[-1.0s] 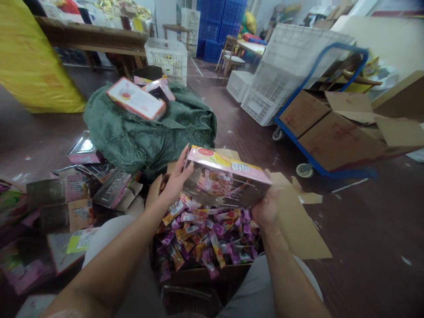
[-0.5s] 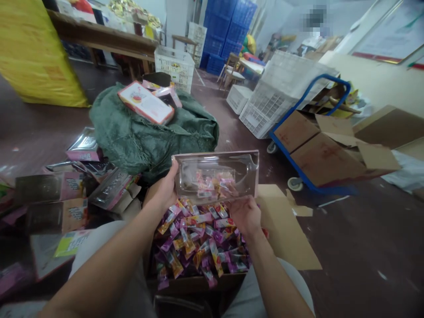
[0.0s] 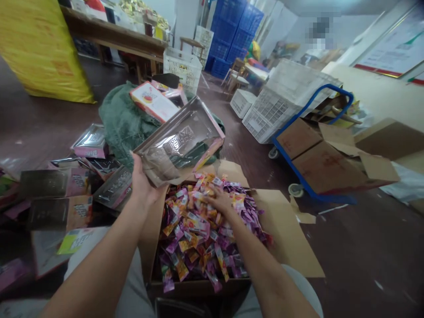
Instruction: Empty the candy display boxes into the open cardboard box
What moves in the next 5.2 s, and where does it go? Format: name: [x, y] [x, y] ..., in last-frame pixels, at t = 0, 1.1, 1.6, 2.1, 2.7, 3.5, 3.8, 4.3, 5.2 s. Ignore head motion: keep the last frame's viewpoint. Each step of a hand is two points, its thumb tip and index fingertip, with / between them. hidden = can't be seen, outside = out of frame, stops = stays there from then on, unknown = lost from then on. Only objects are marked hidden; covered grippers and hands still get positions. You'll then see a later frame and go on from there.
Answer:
clear plastic candy display box with pink trim: [179, 141] hidden [92, 122] [89, 166] stops
white-backed green candy display box: hidden outside outside outside outside [56, 130] [26, 137] stops
lime green and pink candy display box: [73, 243] [73, 243] [73, 243] [73, 243] [73, 243] [73, 243] [73, 243] [101, 232] outside
orange candy display box: hidden [92, 280] [92, 280] [92, 280] [92, 280] [92, 280] [92, 280] [92, 280] outside

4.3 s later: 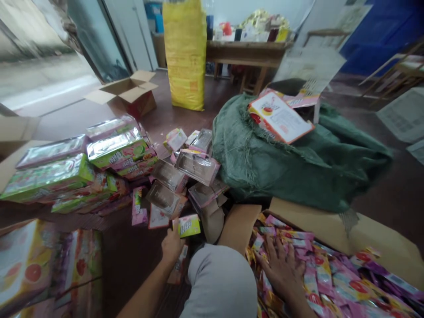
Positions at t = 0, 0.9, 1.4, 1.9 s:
lime green and pink candy display box: [187, 226] [154, 178] [204, 142] [206, 148]
orange candy display box: [178, 267] [123, 247] [160, 201] [182, 174]
left hand: [182, 237]/[176, 220] [138, 194]/[125, 167] [190, 155]/[188, 141] [239, 206]/[231, 181]
right hand: [260, 253]/[268, 237] [257, 252]/[265, 235] [254, 251]/[263, 237] [269, 247]/[267, 232]

